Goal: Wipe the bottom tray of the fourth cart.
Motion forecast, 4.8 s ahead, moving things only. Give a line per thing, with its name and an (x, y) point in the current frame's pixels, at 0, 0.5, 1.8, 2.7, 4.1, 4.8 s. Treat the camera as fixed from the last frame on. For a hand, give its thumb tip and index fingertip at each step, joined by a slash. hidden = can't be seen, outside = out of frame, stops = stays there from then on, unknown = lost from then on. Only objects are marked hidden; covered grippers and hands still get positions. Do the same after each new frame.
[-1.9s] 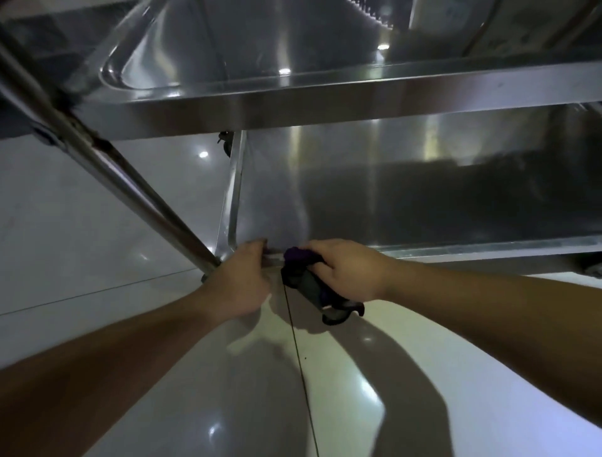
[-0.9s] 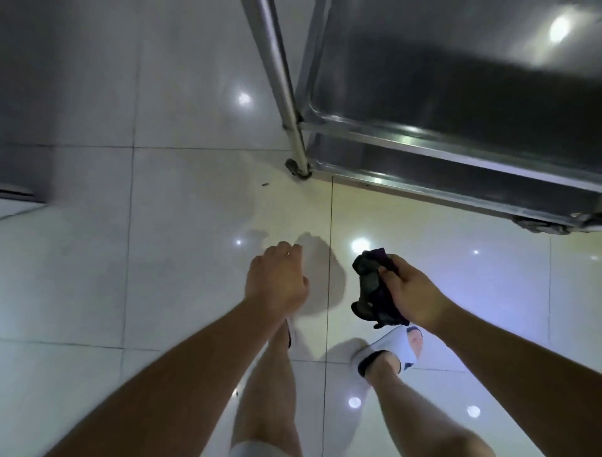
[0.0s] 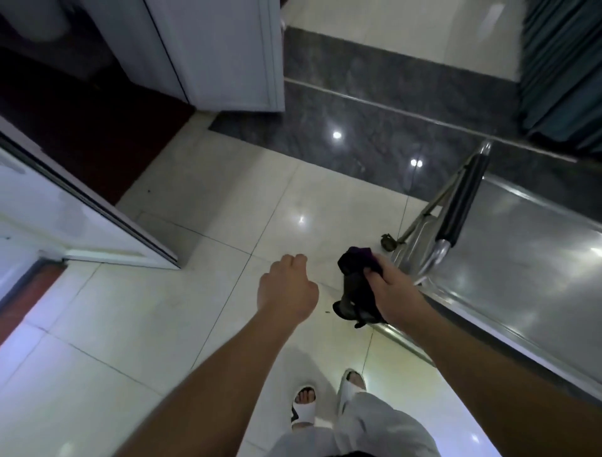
dark purple cleaning cloth: (357, 286) (330, 166) (406, 58) (516, 45) outside outside
left hand: (306, 278)/(302, 256) (269, 158)/(259, 140) (366, 31)/(366, 31) (502, 8)/(505, 13) outside outside
right hand: (367, 266)/(355, 254) (334, 143)/(322, 139) (415, 50)/(411, 53) (525, 41)/(523, 46) outside outside

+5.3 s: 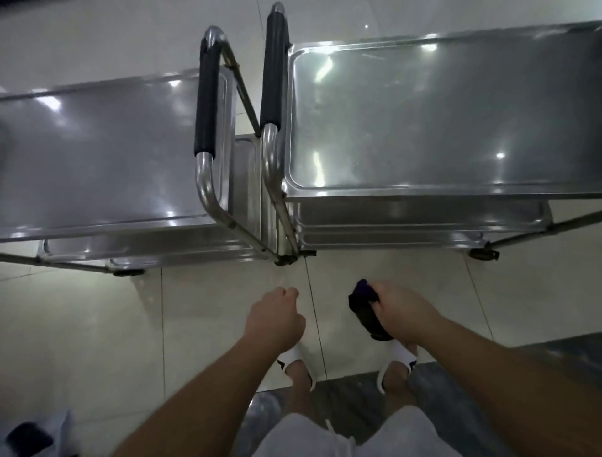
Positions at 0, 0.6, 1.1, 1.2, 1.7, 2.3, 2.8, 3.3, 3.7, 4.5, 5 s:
dark purple cleaning cloth: (366, 309) (353, 277) (325, 258) (321, 254) (304, 247) (320, 217) (336, 204) (311, 239) (374, 230) (388, 228) (340, 222)
left hand: (297, 311)/(295, 291) (313, 286)/(308, 273) (300, 260)/(294, 257) (299, 255)/(292, 252) (300, 239)/(300, 241) stops
right hand: (370, 299)/(369, 307) (353, 270)/(348, 270) (327, 253)/(324, 250) (322, 249)/(318, 246) (307, 243)/(304, 234) (317, 218)/(317, 206) (333, 205)/(336, 193) (302, 244)/(297, 232) (365, 226)/(373, 216) (380, 228)/(387, 215) (333, 227)/(332, 214)

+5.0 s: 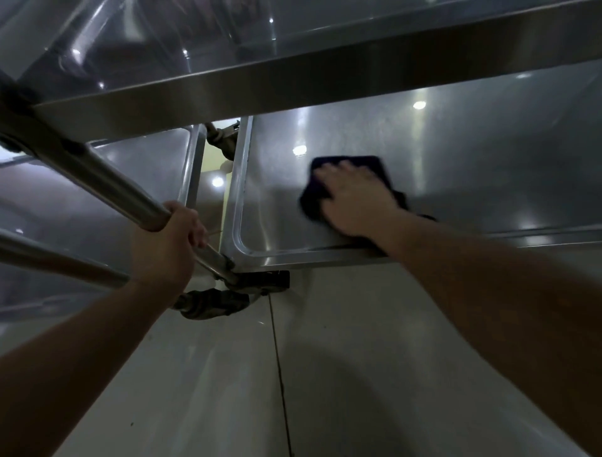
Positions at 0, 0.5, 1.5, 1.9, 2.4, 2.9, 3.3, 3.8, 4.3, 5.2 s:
dark purple cleaning cloth: (343, 188) (489, 143) (505, 212) (507, 212) (506, 211) outside outside (513, 135) outside outside
left hand: (194, 216)/(191, 230) (196, 214)/(197, 226) (199, 214)/(210, 220) (247, 320)/(238, 327) (420, 267)/(409, 201) (414, 262)/(414, 196) (417, 259)/(417, 196) (412, 261)/(412, 196) (409, 261)/(414, 196) (408, 257)/(416, 195)
right hand: (325, 202)/(320, 174) (468, 141)/(474, 121) (480, 212)/(474, 181) (481, 212)/(472, 179) (485, 211)/(474, 177) (590, 192)/(585, 159) outside (498, 140)/(484, 116) (600, 126)/outside outside

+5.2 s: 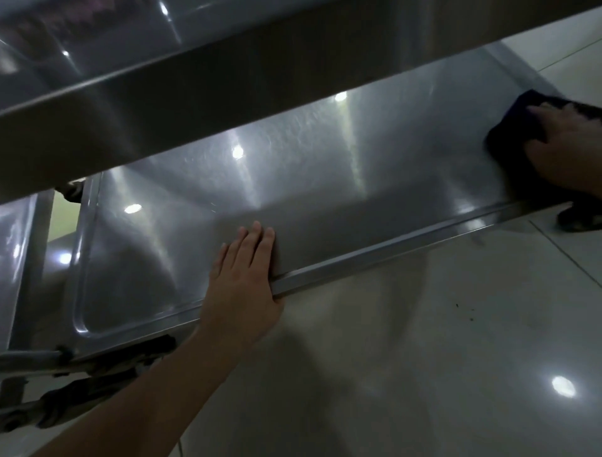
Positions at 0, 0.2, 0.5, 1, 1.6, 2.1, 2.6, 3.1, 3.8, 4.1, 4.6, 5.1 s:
dark purple cleaning cloth: (541, 146) (461, 185) (345, 230) (554, 174) (351, 254) (461, 224) (373, 266) (211, 359) hidden hidden hidden hidden
left hand: (274, 295)/(265, 230) (276, 296)/(265, 230) (279, 296)/(265, 231) (278, 298)/(265, 230) (285, 290)/(266, 224) (281, 293)/(266, 224) (269, 322)/(254, 249) (153, 320)/(171, 275) unknown
right hand: (517, 143)/(529, 118) (434, 194)/(435, 161) (332, 249)/(312, 215) (545, 164)/(558, 148) (337, 278)/(334, 244) (455, 234)/(449, 206) (367, 270)/(363, 244) (192, 309)/(184, 306) unknown

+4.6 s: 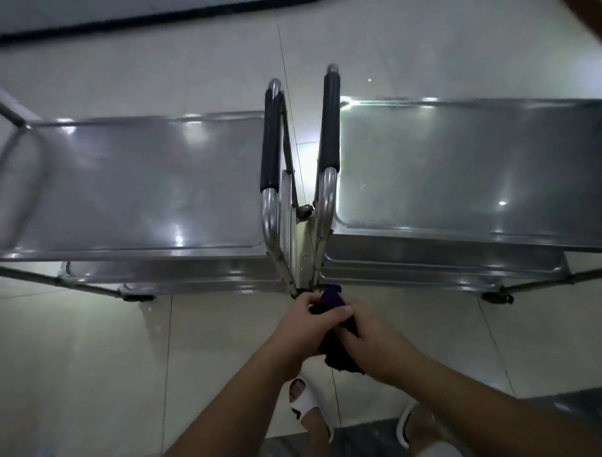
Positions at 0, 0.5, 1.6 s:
dark purple cleaning cloth: (337, 328) (363, 250) (334, 152)
left hand: (351, 309)/(333, 302) (345, 236)/(344, 217) (306, 146)/(295, 138)
right hand: (330, 319)/(321, 307) (400, 221)/(371, 234) (347, 144)/(355, 126)

